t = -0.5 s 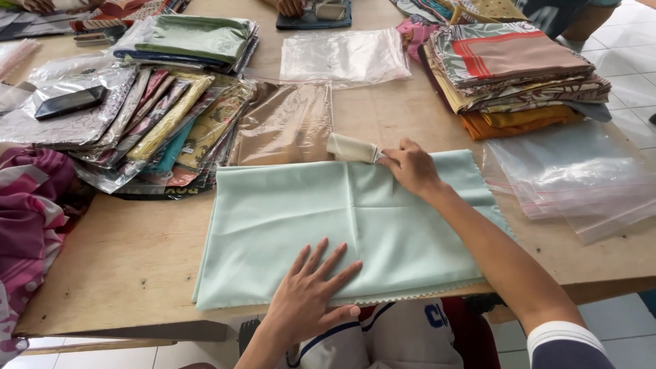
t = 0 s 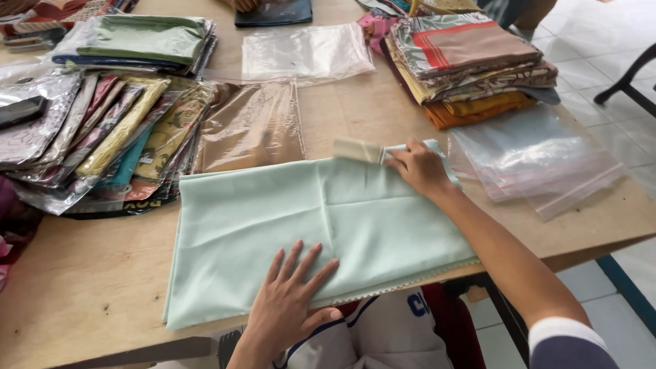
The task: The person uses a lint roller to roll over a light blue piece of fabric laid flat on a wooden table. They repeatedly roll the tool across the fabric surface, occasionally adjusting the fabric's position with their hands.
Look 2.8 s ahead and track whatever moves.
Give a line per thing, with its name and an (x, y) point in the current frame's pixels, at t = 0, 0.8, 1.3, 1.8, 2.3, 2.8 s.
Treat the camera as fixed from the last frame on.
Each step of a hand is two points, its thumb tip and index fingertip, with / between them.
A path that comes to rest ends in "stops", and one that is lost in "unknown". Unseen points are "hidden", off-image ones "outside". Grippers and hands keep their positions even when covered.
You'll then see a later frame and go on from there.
lint roller: (360, 152) (408, 132) (437, 143) (447, 219) (418, 195) (410, 229)
left hand: (343, 314)/(338, 262) (339, 316)/(333, 262) (338, 317)/(332, 260) (333, 315)/(331, 260) (331, 310)/(329, 260) (325, 306)/(324, 262)
right hand: (388, 162)/(390, 154) (432, 153)/(438, 153) (466, 160)/(469, 159) (487, 225)/(475, 208) (454, 206)/(455, 195) (448, 234)/(440, 219)

